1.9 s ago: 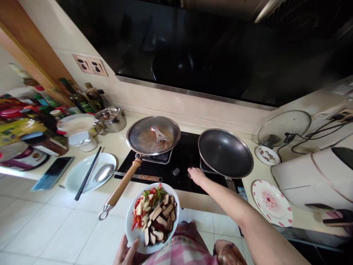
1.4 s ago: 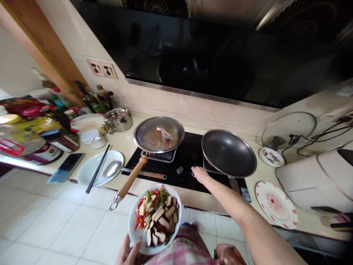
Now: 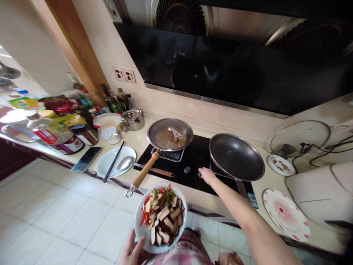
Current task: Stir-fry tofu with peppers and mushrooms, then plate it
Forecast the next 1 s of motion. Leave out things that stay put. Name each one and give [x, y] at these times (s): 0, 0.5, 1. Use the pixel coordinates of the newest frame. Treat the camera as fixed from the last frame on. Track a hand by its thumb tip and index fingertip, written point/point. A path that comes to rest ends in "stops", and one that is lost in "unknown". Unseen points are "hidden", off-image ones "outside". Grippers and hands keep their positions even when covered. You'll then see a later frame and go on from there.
pale blue plate of sliced tofu and peppers: [161, 217] [158, 217] [180, 207]
stove control knob: [201, 174] [201, 175] [207, 177]
left hand: [149, 233]/[142, 221] [145, 232]/[138, 218] [167, 213]/[159, 193]
right hand: [199, 177]/[200, 173] [199, 176]/[200, 173] [203, 247]/[199, 246]

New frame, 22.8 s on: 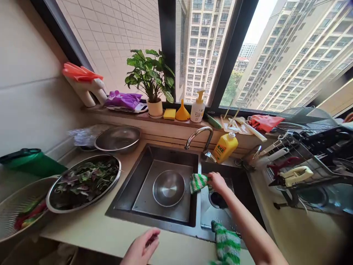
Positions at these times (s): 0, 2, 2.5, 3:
green and white striped dishcloth: [199, 182] [236, 203] [250, 208] hidden
left hand: [158, 240]/[161, 236] [247, 215]/[242, 216] [249, 220]/[250, 214] [248, 207]/[250, 207]
right hand: [206, 181]/[207, 181] [246, 207]/[239, 196] unknown

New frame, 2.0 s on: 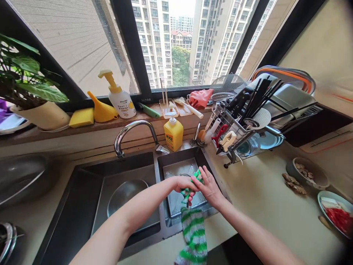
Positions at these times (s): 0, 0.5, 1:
green and white striped dishcloth: [191, 186] [204, 184] hidden
left hand: [200, 192]/[197, 195] [203, 195]/[204, 189] [202, 182]/[204, 182]

